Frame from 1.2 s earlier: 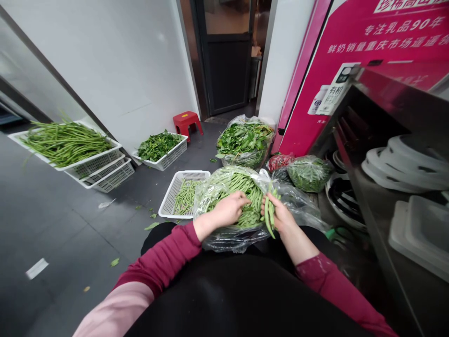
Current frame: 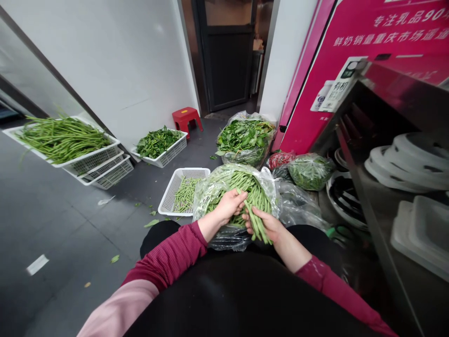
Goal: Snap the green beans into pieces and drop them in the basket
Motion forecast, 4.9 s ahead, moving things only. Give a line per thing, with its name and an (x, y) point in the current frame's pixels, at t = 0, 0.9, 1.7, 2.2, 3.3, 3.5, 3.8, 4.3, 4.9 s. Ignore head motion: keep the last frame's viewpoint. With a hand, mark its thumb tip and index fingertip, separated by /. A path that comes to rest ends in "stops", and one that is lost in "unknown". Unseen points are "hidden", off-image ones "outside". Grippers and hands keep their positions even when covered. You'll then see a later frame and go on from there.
bunch of green bean pieces: (257, 227) (256, 240) (257, 220) (257, 217) (263, 226) (261, 226) (263, 222) (256, 228) (265, 216)
green bean: hidden hidden hidden hidden (247, 204) (249, 204) (251, 199) (250, 215) hidden
left hand: (249, 194)/(245, 201) (240, 216)/(239, 217) (224, 196)/(225, 197) (236, 221)/(232, 222) (244, 182)/(247, 189) (251, 187)/(247, 192) (247, 185)/(246, 188) (248, 204)/(249, 210) (227, 197)/(227, 197)
right hand: (251, 208)/(249, 211) (247, 225)/(247, 227) (251, 206)/(250, 205) (252, 203)/(254, 202) (256, 216)/(251, 214) (255, 211)/(250, 212) (254, 205)/(253, 207) (249, 211)/(248, 216) (258, 203)/(257, 202)

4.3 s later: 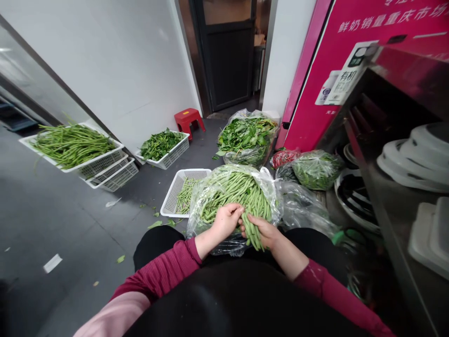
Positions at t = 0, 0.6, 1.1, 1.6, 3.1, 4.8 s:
bunch of green bean pieces: (252, 233) (262, 220) (259, 223) (251, 220) (255, 233) (260, 222)
left hand: (243, 208)/(244, 214) (223, 200)/(224, 200) (224, 210)/(223, 211) (245, 222)/(241, 223) (244, 193)/(241, 197) (253, 215)/(248, 219)
right hand: (244, 216)/(243, 220) (255, 207)/(254, 205) (253, 208)/(254, 209) (247, 205)/(246, 206) (247, 216)/(243, 215) (253, 208)/(253, 208)

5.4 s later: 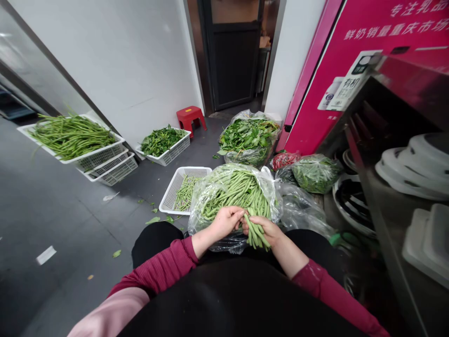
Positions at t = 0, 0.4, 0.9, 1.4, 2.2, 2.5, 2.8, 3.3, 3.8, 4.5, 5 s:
bunch of green bean pieces: (256, 233) (259, 240) (262, 227) (177, 185) hidden hidden hidden hidden hidden hidden hidden
bunch of green bean pieces: hidden hidden hidden hidden hidden hidden hidden hidden (248, 221) (251, 232) (259, 220)
green bean: hidden hidden hidden hidden hidden hidden (255, 193) (244, 202) hidden hidden hidden
left hand: (246, 212)/(248, 217) (238, 228)/(238, 227) (229, 212)/(230, 216) (232, 222)/(231, 222) (242, 217)/(241, 219) (241, 220)/(241, 228) (238, 215)/(234, 219) (243, 187)/(241, 192) (254, 211)/(248, 212) (233, 210)/(232, 210) (230, 211)/(225, 210)
right hand: (249, 219)/(245, 218) (249, 229)/(244, 224) (250, 214)/(245, 209) unknown

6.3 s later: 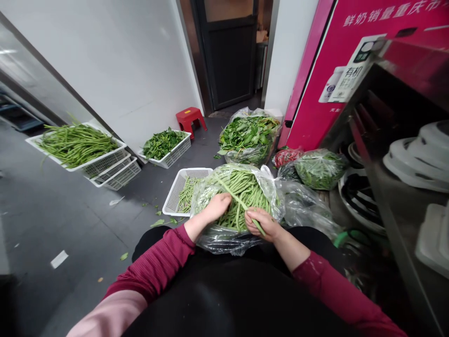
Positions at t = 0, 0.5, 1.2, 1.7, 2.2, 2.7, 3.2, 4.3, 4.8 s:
bunch of green bean pieces: (258, 227) (259, 224) (257, 226) (264, 216) (257, 226) (259, 230) (256, 215) (262, 226) (253, 226)
green bean: (235, 198) (241, 199) (240, 207) hidden hidden hidden hidden hidden hidden
green bean: hidden hidden hidden hidden hidden hidden hidden (237, 199) (237, 213)
left hand: (233, 195)/(236, 200) (236, 187)/(234, 191) (238, 193)/(240, 190) (250, 220)/(251, 218) (240, 208)/(236, 212) (241, 230)/(235, 232) (240, 225)/(236, 232) (229, 178)/(224, 184) (235, 197)/(230, 201)
right hand: (247, 210)/(252, 220) (249, 205)/(251, 216) (246, 209)/(244, 217) (256, 197)/(257, 205) (245, 211)/(245, 213) (246, 214)/(250, 217) (246, 209)/(250, 208) (250, 212)/(252, 219) (247, 209)/(246, 215)

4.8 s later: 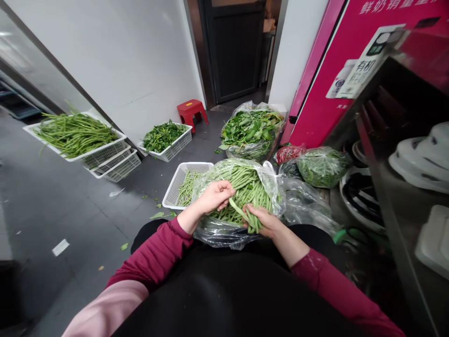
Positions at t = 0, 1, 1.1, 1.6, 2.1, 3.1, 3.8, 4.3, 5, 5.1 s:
bunch of green bean pieces: (253, 222) (257, 226) (257, 229) (264, 219) (259, 218) (256, 220) (259, 228) (259, 216) (257, 224) (256, 223)
green bean: (238, 209) (252, 218) (254, 223) hidden hidden hidden hidden hidden hidden hidden
green bean: hidden hidden hidden hidden hidden hidden (244, 197) (250, 208) (242, 199) hidden
left hand: (236, 192)/(231, 196) (249, 208)/(245, 207) (247, 209)/(242, 209) (235, 206)/(228, 211) (227, 193)/(225, 191) (249, 233)/(245, 236) (243, 184)/(242, 189) (252, 204)/(249, 205) (238, 188)/(237, 192) (246, 202)/(244, 204)
right hand: (247, 205)/(246, 211) (246, 209)/(244, 214) (245, 214)/(245, 217) (253, 206)/(254, 207) (251, 203)/(250, 203) (247, 206)/(248, 209) (254, 214)/(252, 220) (255, 199)/(254, 204) (248, 208)/(250, 213) (249, 205)/(251, 211)

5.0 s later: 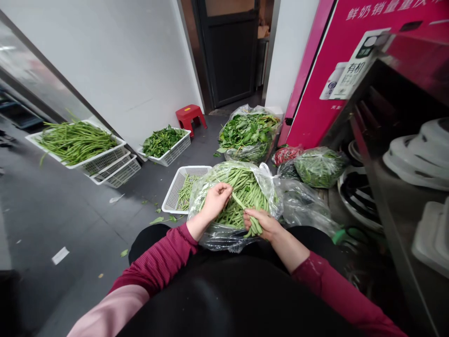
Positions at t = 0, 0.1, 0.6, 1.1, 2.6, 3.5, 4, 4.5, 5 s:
bunch of green bean pieces: (255, 227) (254, 225) (252, 231) (258, 217) (257, 225) (257, 220) (256, 231) (254, 230) (251, 228)
left hand: (234, 191)/(234, 194) (242, 204)/(241, 206) (241, 213)/(240, 217) (221, 202)/(215, 203) (244, 186)/(245, 196) (251, 207)/(247, 212) (235, 189)/(240, 192) (238, 206)/(240, 203) (249, 209)/(247, 211)
right hand: (245, 211)/(247, 216) (246, 207)/(248, 213) (243, 215)/(243, 217) (253, 204)/(253, 202) (251, 217)/(248, 209) (250, 206)/(249, 209) (249, 217)/(243, 216) unknown

